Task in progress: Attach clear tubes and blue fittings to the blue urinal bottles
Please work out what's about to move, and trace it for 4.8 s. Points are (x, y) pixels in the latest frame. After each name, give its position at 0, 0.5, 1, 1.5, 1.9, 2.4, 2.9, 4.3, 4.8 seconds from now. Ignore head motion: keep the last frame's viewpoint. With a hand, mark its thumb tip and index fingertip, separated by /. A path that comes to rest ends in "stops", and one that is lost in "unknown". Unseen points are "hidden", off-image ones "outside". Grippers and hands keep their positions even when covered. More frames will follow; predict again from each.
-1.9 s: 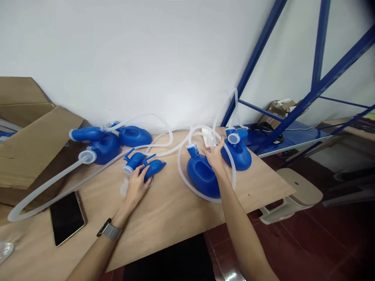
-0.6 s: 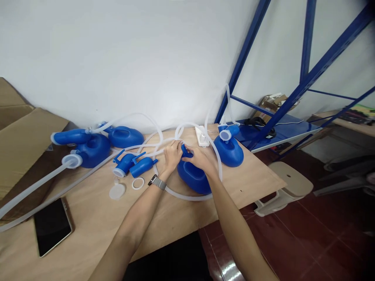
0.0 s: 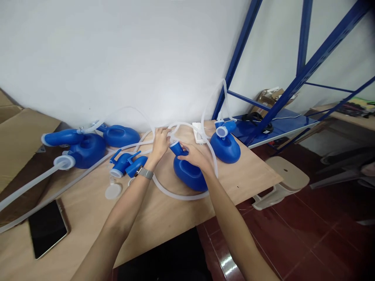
clear tube with connector cap: (215, 165) (215, 165) (211, 180) stops
white plastic ring: (174, 144) (174, 144) (172, 151) (167, 155) (138, 184) (123, 197) (120, 198) (120, 200) (120, 207)
left hand: (168, 136)/(171, 131) (170, 141)/(170, 142) (178, 145)/(170, 152) (174, 147)/(166, 156) (144, 178)/(136, 188) (124, 202)/(128, 199) (130, 203)/(132, 200) (125, 212)/(124, 203) (123, 211)/(122, 209)
right hand: (177, 157)/(177, 141) (179, 158)/(176, 147) (178, 159)/(177, 155) (178, 166)/(175, 159) (179, 157)/(176, 143) (204, 154)/(201, 149) (207, 178)/(211, 160) unknown

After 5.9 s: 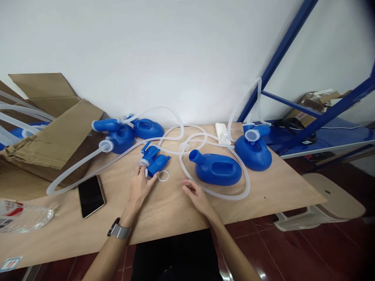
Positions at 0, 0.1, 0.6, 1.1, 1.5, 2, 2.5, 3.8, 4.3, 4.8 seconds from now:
blue funnel fitting with handle: (158, 164) (159, 164) (171, 193) (182, 191) (182, 191) (183, 191) (183, 193) (178, 193) (180, 199) (183, 201)
white plastic ring: (145, 173) (144, 175) (156, 193) (168, 189) (169, 190) (170, 192) (171, 193) hidden hidden hidden
translucent round lid with strap: (138, 176) (138, 176) (138, 176) (138, 176) (138, 176) (138, 176) (138, 176) (160, 190) (165, 200) (168, 203)
left hand: (157, 171)/(149, 166) (156, 174)/(149, 166) (166, 194)/(163, 182) (177, 189)/(175, 182) (178, 186)/(176, 179) (180, 190)/(175, 175) (184, 199)/(178, 176) (165, 193)/(167, 175) (177, 208)/(172, 173) (183, 211)/(180, 177)
right hand: (183, 186)/(181, 182) (182, 182)/(183, 170) (174, 200)/(174, 183) (180, 196)/(180, 181) (181, 194)/(180, 182) (181, 194)/(180, 183) (183, 190)/(180, 182) (175, 200)/(177, 182) (178, 204)/(178, 185) (181, 204)/(177, 188)

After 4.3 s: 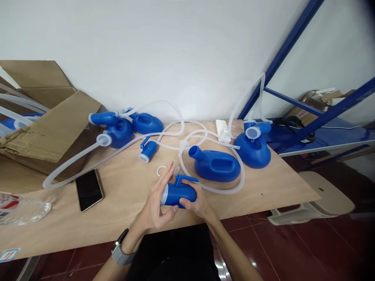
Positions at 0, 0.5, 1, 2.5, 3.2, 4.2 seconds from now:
translucent round lid with strap: (164, 194) (167, 198) (163, 197) (171, 204) (173, 195) (174, 196)
left hand: (176, 203)/(172, 168) (182, 205)/(179, 172) (176, 200)/(164, 176) (179, 201)/(183, 191) (178, 198)/(183, 188) (176, 199)/(180, 189)
right hand: (177, 199)/(177, 180) (180, 199)/(176, 183) (179, 192)/(177, 172) (182, 187)/(179, 185) (184, 187)/(183, 186) (183, 189)/(182, 188)

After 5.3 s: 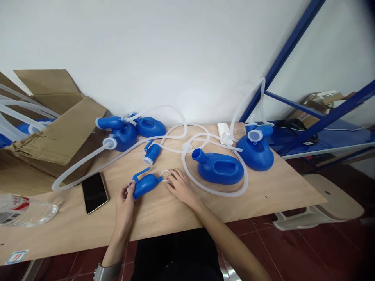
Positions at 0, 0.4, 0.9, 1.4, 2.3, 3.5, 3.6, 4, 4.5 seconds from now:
blue urinal bottle: (220, 168) (220, 168) (220, 168) (221, 168) (209, 172) (208, 169) stops
blue funnel fitting with handle: (145, 185) (156, 181) (154, 174) stops
white plastic ring: (166, 175) (180, 174) (183, 181) (186, 166) (194, 159) (186, 156) stops
translucent round lid with strap: (129, 190) (142, 185) (140, 181) stops
left hand: (133, 182)/(132, 181) (149, 180)/(140, 172) (168, 185)/(169, 175) (186, 170)/(187, 170) (201, 161)/(203, 153) (184, 154)/(184, 144) (184, 157)/(184, 144) (184, 154)/(186, 151) (182, 138)/(178, 139)
right hand: (168, 184)/(165, 179) (180, 180)/(179, 178) (183, 189)/(183, 178) (215, 169)/(214, 156) (211, 166)/(218, 158) (216, 163)/(220, 154) stops

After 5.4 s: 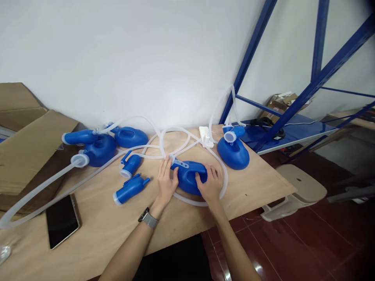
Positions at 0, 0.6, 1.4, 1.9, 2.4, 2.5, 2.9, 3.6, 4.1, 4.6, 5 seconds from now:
left hand: (175, 168)/(173, 157) (177, 165)/(174, 157) (181, 160)/(178, 150) (180, 161)/(182, 157) (179, 159)/(180, 159) (179, 159)/(179, 159) (179, 158)/(180, 159) (176, 172)/(176, 158) (135, 194)/(129, 180) (133, 191)/(124, 180) (133, 191)/(124, 179)
right hand: (198, 172)/(202, 164) (197, 175)/(202, 166) (202, 177)/(200, 166) (192, 170)/(192, 164) (181, 165)/(186, 160) (181, 164)/(185, 160) (181, 164)/(186, 160) (183, 161)/(187, 161) (184, 148)/(183, 146) (178, 150)/(178, 143) (156, 192)/(158, 183)

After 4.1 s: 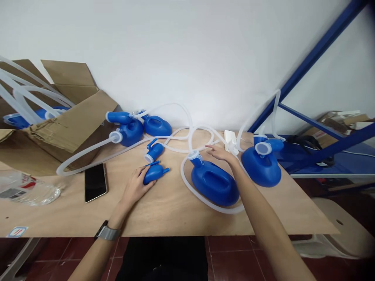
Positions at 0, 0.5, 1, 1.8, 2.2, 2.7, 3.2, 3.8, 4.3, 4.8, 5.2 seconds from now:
blue funnel fitting with handle: (154, 173) (149, 170) (149, 170) (161, 191) (165, 194) (197, 229) (149, 188) (149, 185) (157, 186) (148, 179) (152, 191)
clear tube with connector cap: (243, 195) (243, 195) (243, 195) (261, 208) (258, 215) (274, 223) (281, 229) (281, 231) (283, 234) (291, 238) (300, 244)
translucent round lid with strap: hidden hidden hidden (148, 203) (152, 212) (184, 252) hidden hidden hidden (122, 184) (126, 193)
left hand: (154, 179)/(151, 165) (153, 176)/(147, 163) (154, 176)/(147, 163) (157, 188)/(164, 183) (159, 195)/(165, 188) (195, 242)/(199, 215) (153, 201)/(149, 177) (151, 192)/(152, 182) (149, 174)/(153, 173) (138, 174)/(133, 172) (141, 198)/(141, 192)
right hand: (208, 148)/(206, 145) (201, 149)/(202, 142) (174, 183)/(176, 175) (193, 229)/(185, 227) (194, 208)/(186, 196) (173, 169)/(167, 163) (178, 182)/(174, 178) (184, 183)/(186, 188) (183, 180)/(186, 191) (180, 187)/(193, 195) (181, 200)/(197, 204)

